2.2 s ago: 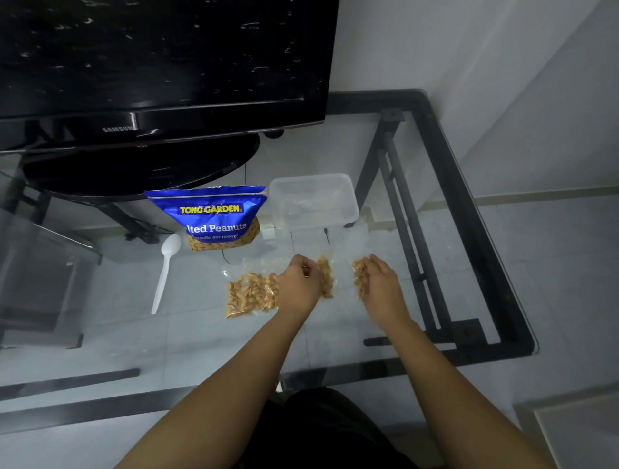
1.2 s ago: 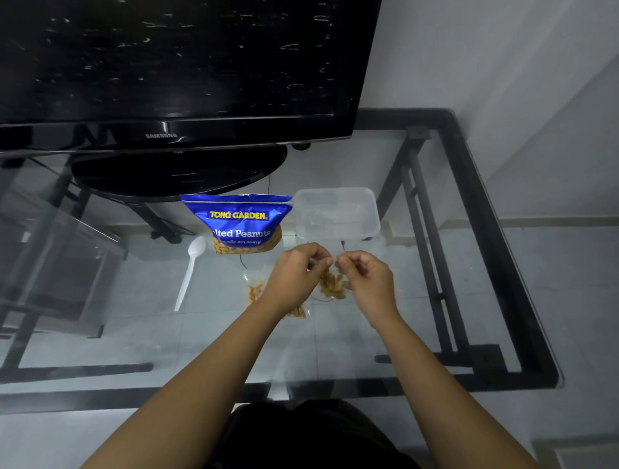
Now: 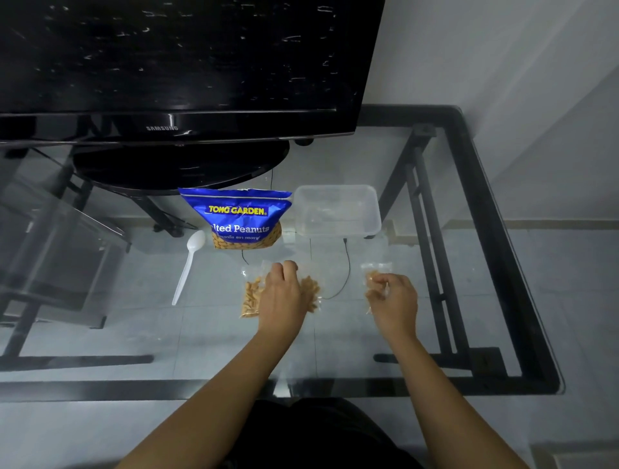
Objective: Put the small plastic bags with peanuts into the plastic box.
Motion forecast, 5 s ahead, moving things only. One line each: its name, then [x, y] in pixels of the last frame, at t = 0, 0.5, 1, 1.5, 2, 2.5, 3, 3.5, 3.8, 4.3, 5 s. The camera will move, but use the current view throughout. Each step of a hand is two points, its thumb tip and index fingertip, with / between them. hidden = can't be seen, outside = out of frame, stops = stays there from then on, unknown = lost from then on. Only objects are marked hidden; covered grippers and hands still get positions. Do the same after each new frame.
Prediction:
clear plastic lid: [337, 209] [337, 209] [337, 209] [337, 209] [337, 209] [337, 209] [340, 209] [357, 210] [405, 228] [435, 234] [432, 233]
clear plastic box: [336, 216] [336, 216] [336, 216] [336, 216] [336, 216] [336, 216] [340, 216] [348, 225] stops
small clear bag of peanuts: [375, 282] [329, 288] [326, 290] [327, 295] [321, 292] stops
small clear bag of peanuts: [285, 307] [285, 307] [285, 307] [285, 307] [285, 307] [285, 307] [285, 307] [285, 307] [285, 307] [283, 298] [282, 290]
left hand: [305, 281]/[294, 267] [323, 269]/[323, 272] [326, 258]/[329, 258] [315, 266]/[305, 273] [321, 298]/[310, 290] [305, 247]/[296, 235] [311, 230]/[296, 220] [320, 228]/[302, 217] [338, 216]/[325, 207] [311, 229]/[295, 218] [289, 295]/[278, 281]
right hand: [370, 290]/[370, 280] [345, 263]/[344, 261] [339, 257]/[334, 260] [338, 260]/[334, 267] [336, 265]/[337, 271] [363, 231]/[370, 226] [373, 228]/[380, 216] [398, 229]/[406, 211] [445, 221]/[458, 198] [453, 252]/[471, 232] [323, 302]/[325, 283]

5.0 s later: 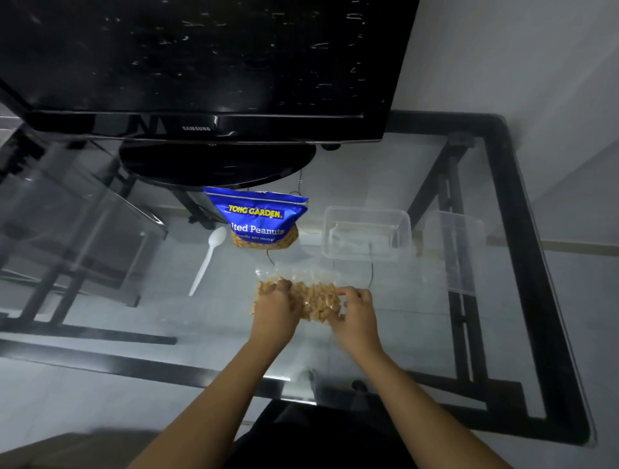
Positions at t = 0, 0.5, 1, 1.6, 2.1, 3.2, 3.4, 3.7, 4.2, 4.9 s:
small clear bag of peanuts: [328, 300] [331, 302] [329, 302] [334, 301] [378, 232] [371, 246] [371, 246] [371, 246] [371, 246] hidden
small clear bag of peanuts: [309, 299] [316, 296] [314, 297] [320, 301] [359, 235] [351, 244] [351, 244] [351, 244] [351, 244] hidden
small clear bag of peanuts: [290, 293] [278, 289] [278, 289] [278, 289] [278, 289] [282, 291] [288, 294] [335, 303] [381, 304] [372, 246]
small clear bag of peanuts: [264, 292] [264, 292] [264, 292] [264, 292] [264, 292] [263, 296] [270, 299] [314, 304] [349, 290] [351, 244]
left hand: [297, 299]/[289, 284] [312, 294]/[305, 281] [314, 294]/[310, 284] [317, 292]/[320, 293] [352, 225]/[355, 228] [254, 293]/[245, 283] [267, 298]/[259, 288] [310, 298]/[310, 291] [341, 275]/[345, 271] [333, 253]/[336, 248]
right hand: [331, 310]/[335, 291] [358, 304]/[365, 296] [333, 307]/[340, 299] [338, 307]/[341, 291] [381, 232]/[388, 213] [283, 298]/[293, 280] [293, 300]/[301, 281] [343, 304]/[339, 290] [387, 288]/[384, 277] [392, 248]/[385, 229]

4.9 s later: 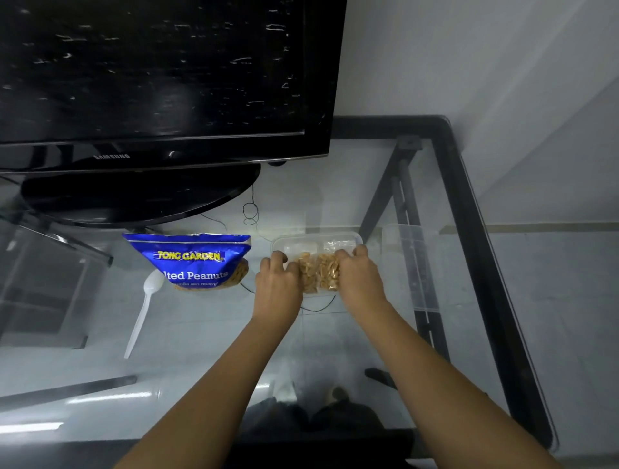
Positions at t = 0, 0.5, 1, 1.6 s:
clear plastic lid: [410, 267] [410, 267] [405, 224] [320, 268]
clear plastic box: [317, 261] [317, 261] [317, 261] [318, 274]
left hand: [288, 286]/[291, 280] [273, 284]/[263, 248] [288, 266]/[278, 245] [269, 279]/[265, 260]
right hand: [350, 273]/[341, 252] [388, 300]/[437, 286] [442, 255]/[472, 238] [363, 272]/[365, 254]

